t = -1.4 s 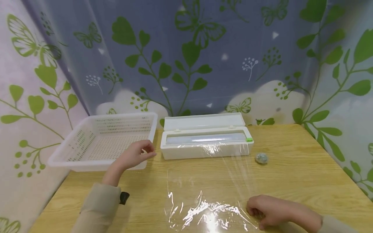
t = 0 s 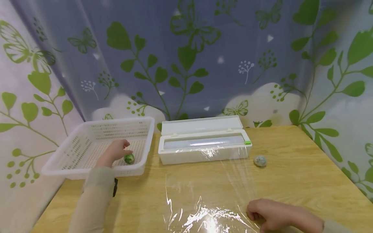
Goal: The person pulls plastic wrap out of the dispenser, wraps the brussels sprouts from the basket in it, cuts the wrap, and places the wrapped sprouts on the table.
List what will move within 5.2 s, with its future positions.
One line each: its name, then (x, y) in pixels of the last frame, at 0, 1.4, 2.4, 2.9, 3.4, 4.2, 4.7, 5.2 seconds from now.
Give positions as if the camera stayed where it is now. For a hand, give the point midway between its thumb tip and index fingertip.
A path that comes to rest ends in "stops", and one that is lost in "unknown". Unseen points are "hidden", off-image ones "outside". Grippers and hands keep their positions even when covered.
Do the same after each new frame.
green brussels sprout: (129, 159) (130, 159) (135, 141) (177, 160) (208, 198) (211, 201) (211, 203) (209, 199)
left hand: (134, 147) (132, 158) (141, 142) (179, 162) (205, 196) (210, 199) (208, 200) (189, 222)
right hand: (255, 220) (255, 219) (255, 220) (254, 220) (254, 221) (253, 220) (249, 222) (246, 231)

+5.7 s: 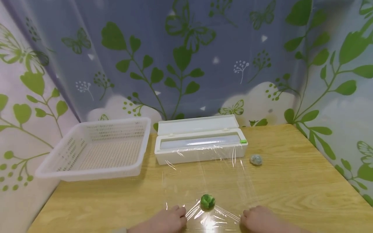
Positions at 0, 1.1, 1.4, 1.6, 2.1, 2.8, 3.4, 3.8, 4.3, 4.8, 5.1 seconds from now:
green brussels sprout: (207, 202) (207, 202) (207, 202) (207, 202) (207, 202) (207, 202) (207, 202) (205, 195) stops
clear plastic wrap sheet: (206, 192) (204, 182) (203, 181) (203, 181) (203, 181) (203, 182) (203, 181) (203, 181) (202, 179) stops
left hand: (182, 222) (178, 196) (175, 190) (174, 189) (171, 195) (167, 195) stops
right hand: (243, 223) (243, 195) (238, 183) (237, 181) (238, 180) (237, 185) (236, 182) (233, 181) (233, 179) (233, 180) (230, 187)

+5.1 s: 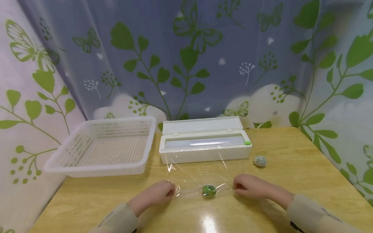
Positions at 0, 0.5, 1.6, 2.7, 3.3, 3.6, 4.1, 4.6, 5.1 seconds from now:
green brussels sprout: (209, 191) (209, 189) (207, 182) (207, 183) (206, 179) (206, 175) (205, 172) stops
clear plastic wrap sheet: (206, 178) (207, 177) (207, 173) (207, 174) (208, 172) (208, 169) stops
left hand: (172, 192) (175, 191) (174, 180) (170, 184) (173, 174) (173, 171) (171, 170) (172, 172) (173, 175)
right hand: (234, 187) (236, 183) (234, 178) (238, 182) (235, 174) (235, 171) stops

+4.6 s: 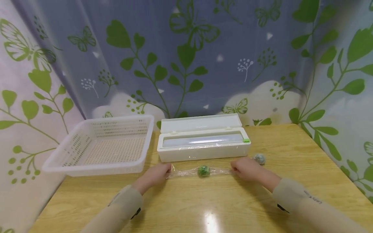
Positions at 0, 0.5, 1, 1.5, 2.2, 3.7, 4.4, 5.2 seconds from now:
left hand: (170, 171) (171, 173) (177, 167) (190, 159) (219, 143) (242, 141) (241, 143) (237, 144)
right hand: (232, 168) (233, 168) (238, 150) (240, 136) stops

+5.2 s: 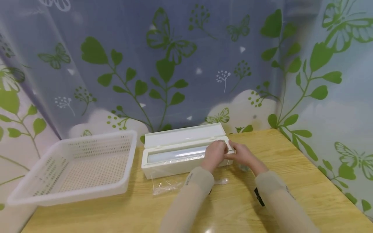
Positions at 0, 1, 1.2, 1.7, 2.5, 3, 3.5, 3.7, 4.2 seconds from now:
left hand: (222, 152) (213, 152) (212, 153) (209, 152) (194, 155) (187, 157) (170, 159) (168, 159) (163, 159)

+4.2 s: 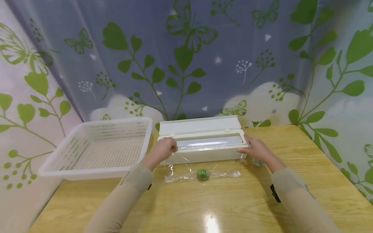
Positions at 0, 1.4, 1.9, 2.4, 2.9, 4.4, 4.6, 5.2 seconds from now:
left hand: (177, 149) (159, 149) (156, 147) (170, 147) (199, 154) (170, 177) stops
right hand: (239, 140) (238, 140) (238, 139) (234, 148) (235, 164) (234, 165) (232, 167) (234, 170)

